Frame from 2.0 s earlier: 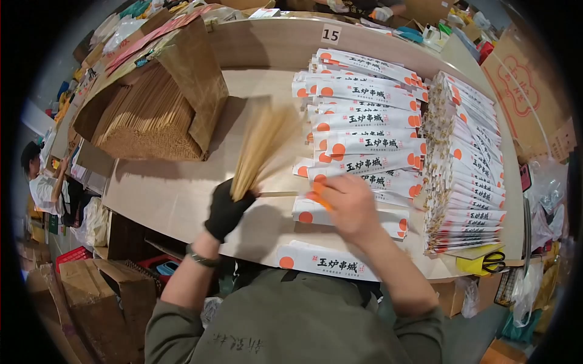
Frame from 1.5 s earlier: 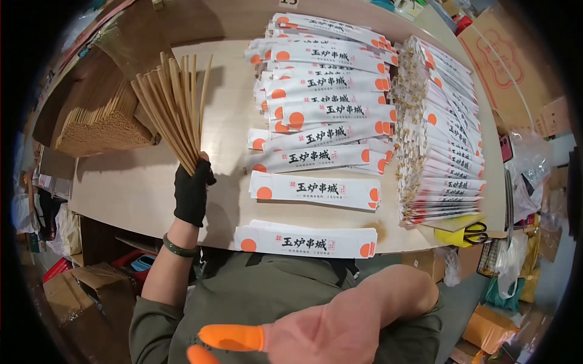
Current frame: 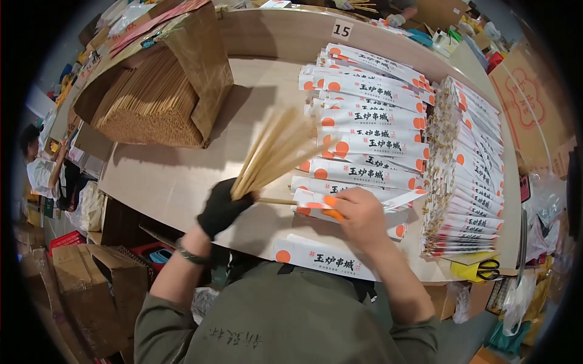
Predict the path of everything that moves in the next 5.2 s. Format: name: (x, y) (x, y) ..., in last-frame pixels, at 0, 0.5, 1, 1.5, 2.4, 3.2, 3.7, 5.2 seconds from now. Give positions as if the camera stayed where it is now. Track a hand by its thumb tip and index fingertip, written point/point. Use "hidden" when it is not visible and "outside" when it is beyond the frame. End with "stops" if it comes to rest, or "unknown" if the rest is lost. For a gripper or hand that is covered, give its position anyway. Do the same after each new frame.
bunch of bamboo chopsticks: (269, 155) (272, 148) (249, 163) (269, 123) (251, 162) (240, 138) (246, 153) (229, 151)
white printed paper sleeve: (357, 202) (367, 175) (367, 175) hidden hidden hidden hidden hidden
white printed paper sleeve: hidden (352, 214) (361, 193) (358, 166) (363, 162) hidden hidden hidden
white printed paper sleeve: hidden hidden (351, 211) (351, 211) (360, 192) (359, 180) (359, 180) hidden
white printed paper sleeve: hidden hidden hidden hidden (350, 213) (354, 216) (364, 187) (350, 171)
white printed paper sleeve: hidden hidden hidden hidden hidden hidden (349, 209) (364, 189)
left hand: (259, 196)/(260, 190) (257, 177)/(250, 171) (245, 197)/(241, 193) (274, 175)/(274, 168) (243, 202)/(243, 199) (252, 172)/(256, 174) (247, 193)/(242, 196) (243, 197)/(241, 201)
right hand: (329, 213)/(331, 203) (326, 223)/(321, 214) (346, 198)/(353, 201) (320, 191)/(324, 183) (344, 201)/(352, 201) (330, 224)/(326, 213) (345, 195)/(354, 198) (345, 197)/(352, 200)

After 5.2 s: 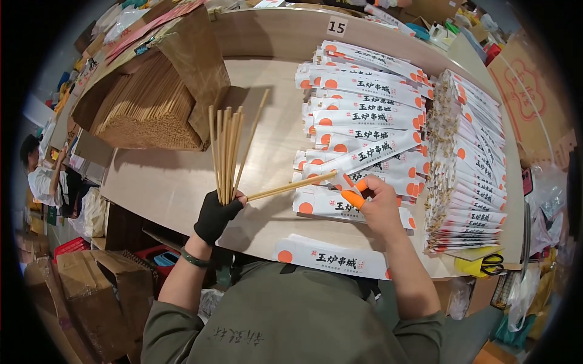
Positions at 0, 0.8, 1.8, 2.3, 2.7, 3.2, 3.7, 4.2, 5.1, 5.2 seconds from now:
bunch of bamboo chopsticks: (228, 153) (259, 138) (248, 167) (259, 154) (261, 144) (264, 156) (270, 172) (257, 145) (251, 170) (266, 177)
white printed paper sleeve: (363, 187) (371, 150) stops
white printed paper sleeve: (352, 207) (354, 209) (363, 195) (349, 203) (360, 144) stops
white printed paper sleeve: hidden hidden hidden hidden (353, 208) (349, 202) (360, 195) (357, 169) stops
white printed paper sleeve: hidden hidden hidden hidden hidden hidden hidden (355, 210) (364, 194) (360, 199)
left hand: (243, 198)/(241, 202) (251, 175)/(252, 169) (242, 206)/(240, 206) (261, 193)/(266, 191) (260, 178)/(264, 177) (255, 197)/(258, 198) (254, 196)/(257, 192) (258, 178)/(264, 177) (243, 208)/(247, 204) (242, 207)/(247, 203)
right hand: (345, 196)/(352, 198) (328, 224)/(325, 214) (350, 202)/(358, 201) (317, 209)/(320, 205) (333, 217)/(328, 209) (334, 206)/(339, 204) (335, 203)/(340, 197) (330, 220)/(327, 212) (345, 205)/(350, 202) (344, 209)/(348, 204)

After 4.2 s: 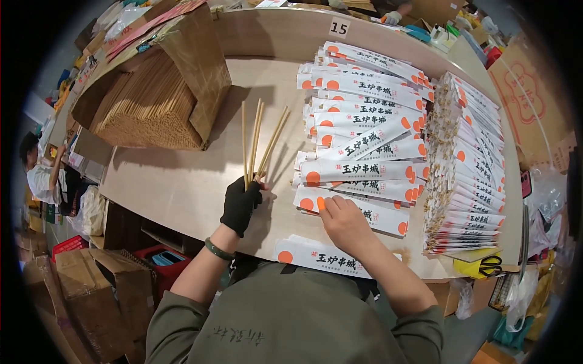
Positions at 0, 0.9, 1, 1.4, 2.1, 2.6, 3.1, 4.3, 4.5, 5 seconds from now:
bunch of bamboo chopsticks: (258, 146) (251, 170) (266, 178) (243, 116) (283, 179) (279, 199) (247, 124) hidden hidden hidden
white printed paper sleeve: (355, 211) (364, 195) (360, 200) (349, 152) (364, 143) (364, 143) (364, 143) hidden hidden hidden
white printed paper sleeve: hidden hidden hidden (347, 209) (357, 188) (360, 206) (352, 132) hidden hidden hidden
left hand: (259, 179)/(264, 177) (243, 208)/(247, 204) (243, 207)/(247, 203) (269, 149)/(278, 149) (253, 207)/(256, 212) (245, 207)/(242, 207) (246, 161)/(253, 170) (166, 95)/(155, 92) (172, 85)/(166, 83) (202, 149)/(199, 138)
right hand: (330, 221)/(327, 213) (345, 206)/(350, 203) (344, 209)/(348, 205) (328, 175)/(332, 165) (341, 200)/(348, 197) (340, 208)/(345, 202) (343, 222)/(343, 187) (348, 145)/(357, 118) (350, 156)/(362, 129) (300, 179)/(305, 141)

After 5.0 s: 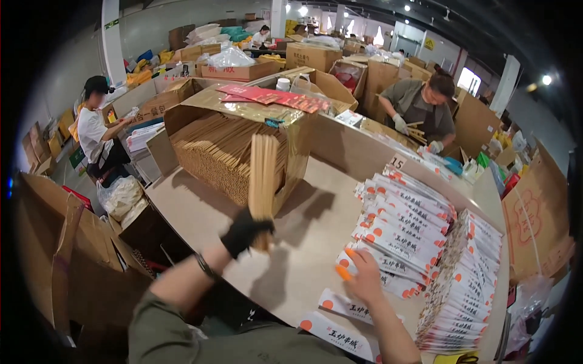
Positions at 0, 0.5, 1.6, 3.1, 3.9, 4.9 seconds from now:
thick bunch of bamboo chopsticks: (262, 187) (310, 268) (300, 231) (301, 226) (302, 245) (314, 214)
white printed paper sleeve: (353, 309) (353, 309) (362, 308) (389, 281) (389, 281) hidden
white printed paper sleeve: hidden hidden hidden (366, 306) (380, 302) (385, 275)
left hand: (274, 222)/(272, 211) (308, 290)/(306, 267) (300, 276)/(298, 272) (297, 268)/(296, 264) (276, 270)/(273, 260) (314, 260)/(311, 258)
right hand: (338, 272)/(351, 246) (295, 268)/(307, 244) (342, 308)/(346, 305) (341, 311)/(342, 308) (358, 301)/(361, 299) (348, 298)/(348, 289)

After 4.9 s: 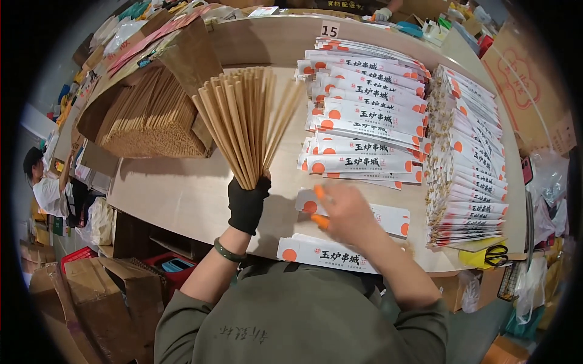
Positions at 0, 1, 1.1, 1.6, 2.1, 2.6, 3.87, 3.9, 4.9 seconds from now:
thick bunch of bamboo chopsticks: (244, 126) (260, 151) (249, 130) (246, 138) (237, 154) (236, 160) (241, 151) (241, 151) (251, 137)
white printed paper sleeve: (357, 212) (355, 196) (346, 193) (360, 172) (360, 172) (360, 172) hidden hidden hidden
white printed paper sleeve: hidden hidden hidden (356, 208) (356, 208) (356, 189) (354, 163) (354, 163) hidden
white printed paper sleeve: hidden hidden hidden hidden hidden (351, 209) (354, 188) (357, 183) (363, 156)
left hand: (268, 176)/(265, 175) (255, 197)/(251, 191) (279, 190)/(278, 186) (259, 184)/(256, 185) (244, 197)/(237, 194) (239, 201)/(231, 195) (253, 192)/(246, 190) (253, 194)/(246, 191) (267, 180)/(264, 179)
right hand: (328, 206)/(322, 196) (326, 205)/(324, 197) (308, 208)/(303, 198) (329, 219)/(326, 212) (327, 218)/(330, 212) (338, 197)/(345, 197) (339, 196)/(344, 193) (341, 192)/(347, 191) (325, 219)/(319, 210)

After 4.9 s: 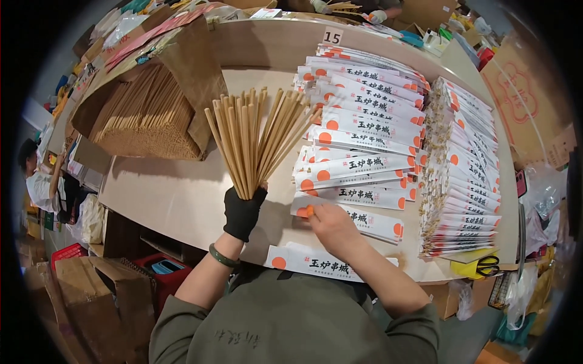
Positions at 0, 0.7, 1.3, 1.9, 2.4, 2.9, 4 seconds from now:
thick bunch of bamboo chopsticks: (250, 141) (234, 162) (262, 130) (240, 153) (241, 162) (241, 128) (238, 155)
white printed paper sleeve: (351, 217) (347, 202) (347, 195) (361, 188) hidden hidden hidden
white printed paper sleeve: hidden hidden hidden (354, 213) (362, 199) (357, 170) (357, 170)
white printed paper sleeve: hidden hidden hidden hidden (351, 214) (351, 214) (360, 199)
left hand: (264, 186)/(261, 184) (243, 207)/(239, 205) (283, 194)/(283, 188) (254, 197)/(250, 199) (241, 211)/(236, 204) (259, 175)/(258, 178) (235, 205)/(232, 200)
right hand: (320, 227)/(315, 218) (329, 206)/(334, 206) (309, 209)/(308, 197) (326, 226)/(328, 219) (339, 207)/(347, 204) (323, 210)/(323, 198) (341, 205)/(347, 201)

